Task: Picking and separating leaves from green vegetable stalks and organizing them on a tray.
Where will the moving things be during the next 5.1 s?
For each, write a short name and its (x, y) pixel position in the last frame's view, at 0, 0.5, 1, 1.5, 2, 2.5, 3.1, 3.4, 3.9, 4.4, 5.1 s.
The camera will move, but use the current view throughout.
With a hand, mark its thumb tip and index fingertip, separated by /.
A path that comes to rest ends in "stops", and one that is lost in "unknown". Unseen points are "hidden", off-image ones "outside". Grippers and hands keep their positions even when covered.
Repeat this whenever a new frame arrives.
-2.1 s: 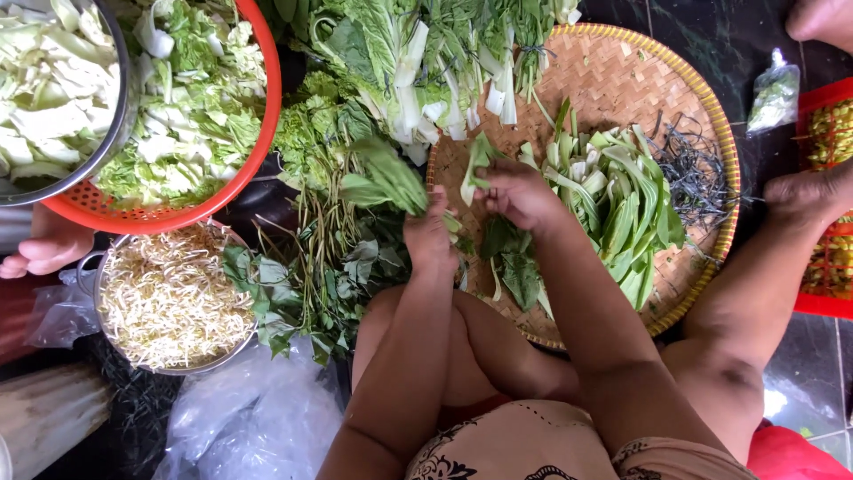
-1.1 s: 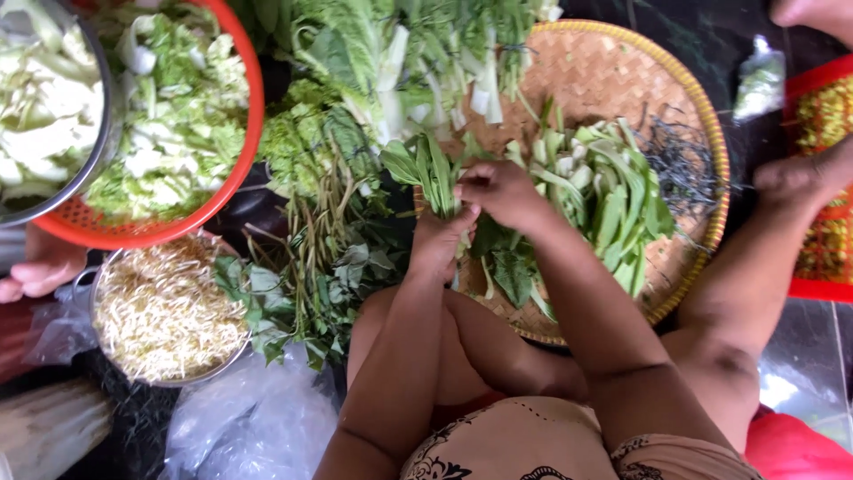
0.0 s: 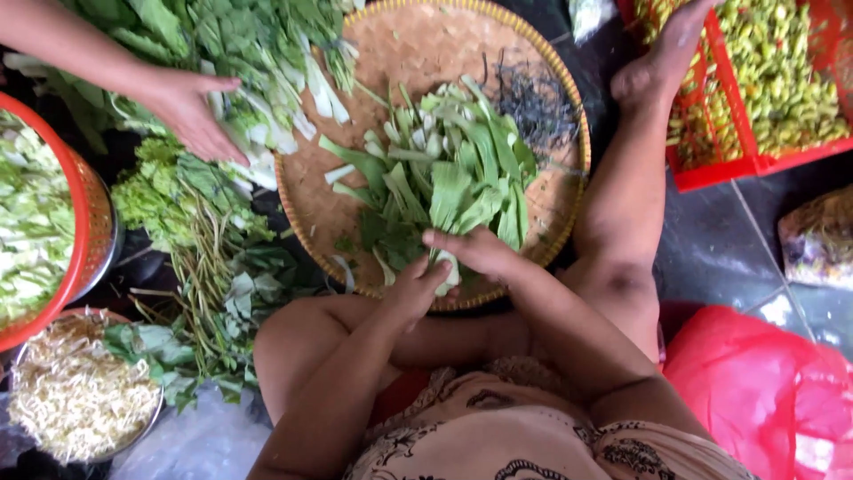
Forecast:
bunch of leafy greens: (450, 216) (369, 195) (360, 192) (380, 208) (453, 266) (442, 279) (455, 299) (463, 314) (468, 318) (456, 302) (468, 297)
thin dark twist tie: hidden hidden hidden (505, 181) (482, 274) (490, 303) hidden hidden hidden hidden hidden
left hand: (467, 262)/(458, 262) (378, 229)/(391, 226) (376, 231)/(385, 224) (419, 247)/(416, 244) (482, 305)/(483, 303) (471, 323)/(480, 317) (473, 328)/(453, 319) (476, 348)/(459, 330) (471, 351)/(469, 335) (458, 340)/(454, 327) (465, 340)/(453, 325)
right hand: (418, 240)/(451, 255) (494, 117)/(489, 118) (491, 86)/(492, 91) (511, 188)/(513, 179) (480, 278)/(480, 268) (503, 305)/(501, 295) (474, 348)/(469, 353) (474, 336)/(468, 338) (474, 347)/(472, 355) (466, 328)/(475, 317) (470, 328)/(463, 325)

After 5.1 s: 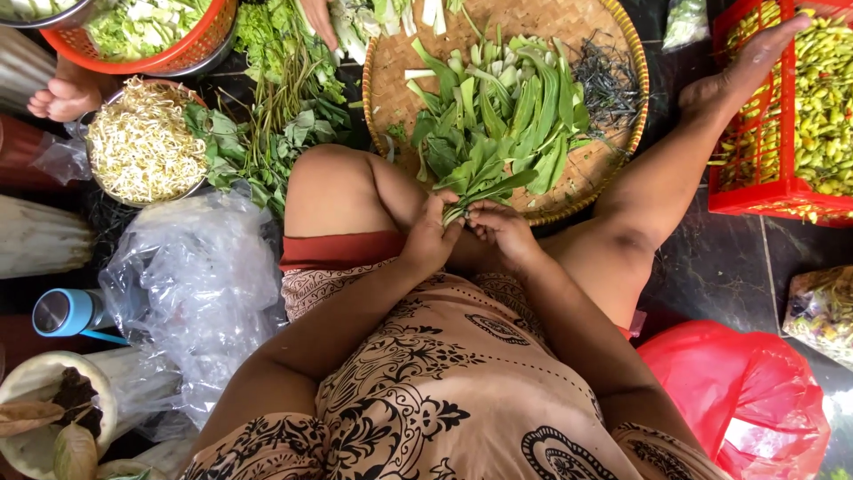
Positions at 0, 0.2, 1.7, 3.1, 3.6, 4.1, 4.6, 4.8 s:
bunch of leafy greens: (480, 183) (474, 186) (455, 206) (453, 199) (444, 187) (452, 193) stops
left hand: (462, 219)/(457, 200) (464, 217)/(459, 199) (454, 218)/(439, 206) (447, 215)/(448, 211) (444, 220)/(424, 190) (450, 224)/(444, 209) (441, 231)/(429, 192) (440, 231)/(427, 191)
right hand: (470, 214)/(465, 213) (469, 217)/(466, 220) (468, 218)/(466, 222) (455, 221)/(454, 215) (455, 217)/(452, 211) (456, 222)/(453, 218) (451, 223)/(451, 220) (448, 225)/(448, 219)

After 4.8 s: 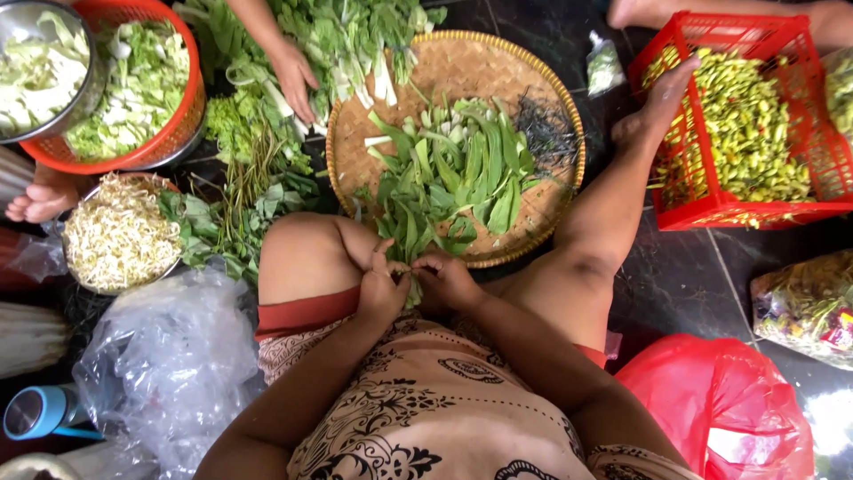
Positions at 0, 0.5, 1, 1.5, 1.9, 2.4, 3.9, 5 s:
bunch of leafy greens: (411, 245) (411, 243) (410, 244) (420, 238) (422, 240) (450, 208) hidden hidden
left hand: (405, 276)/(389, 240) (408, 269)/(397, 254) (423, 270)/(416, 262) (395, 262)/(407, 269) (411, 271)/(411, 268) (445, 282)/(443, 266) (469, 326)/(475, 334) (436, 200)/(457, 214)
right hand: (412, 270)/(411, 264) (414, 272)/(409, 270) (419, 272)/(413, 273) (431, 271)/(434, 270) (424, 265)/(428, 262) (458, 239)/(466, 225) (414, 138)/(425, 131) (424, 82)/(429, 62)

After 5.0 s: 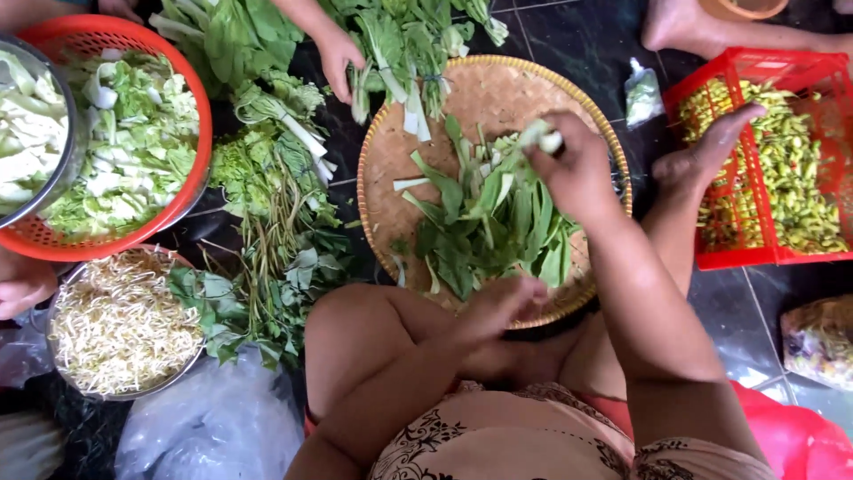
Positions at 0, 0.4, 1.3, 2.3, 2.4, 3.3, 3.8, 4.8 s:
bunch of leafy greens: (513, 163) (502, 260) (466, 227) (478, 235) (487, 228) (450, 236) (440, 234) (426, 229)
left hand: (535, 281)/(549, 287) (490, 252)/(511, 264) (477, 249)/(475, 247) (484, 256)/(474, 254) (498, 258)/(491, 247) (478, 255)/(473, 244) (476, 253)/(470, 247) (443, 222)/(450, 230)
right hand: (524, 151)/(531, 128) (499, 295)/(489, 291) (503, 279)/(504, 268) (514, 271)/(510, 264) (514, 262)/(512, 254) (549, 236)/(547, 226) (476, 276)/(470, 269) (480, 163)/(492, 157)

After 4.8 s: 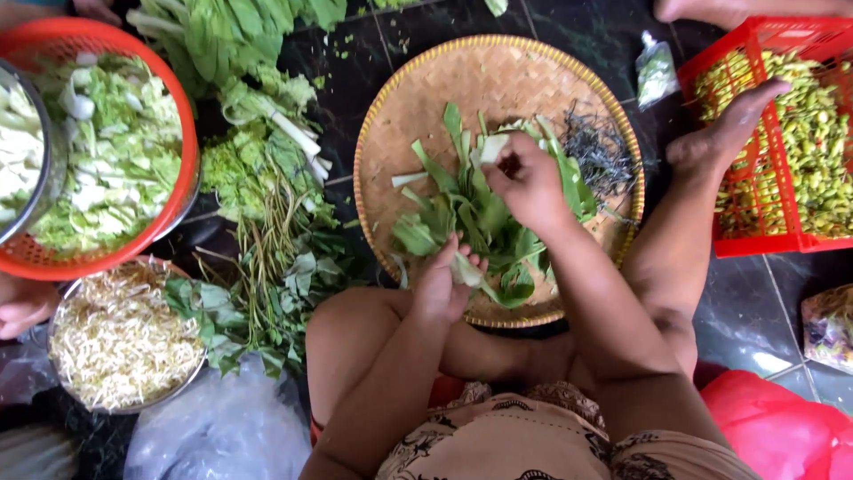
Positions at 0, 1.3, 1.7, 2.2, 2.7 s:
bunch of leafy greens: (433, 237) (421, 218) (467, 248) (475, 244) (511, 250)
left hand: (451, 231)/(459, 238) (423, 225)/(439, 241) (484, 272)/(486, 272) (498, 287)/(489, 279) (520, 291)/(502, 280)
right hand: (489, 168)/(502, 162) (472, 177)/(466, 170) (487, 239)/(485, 246) (504, 302)/(495, 304) (515, 312)/(510, 306)

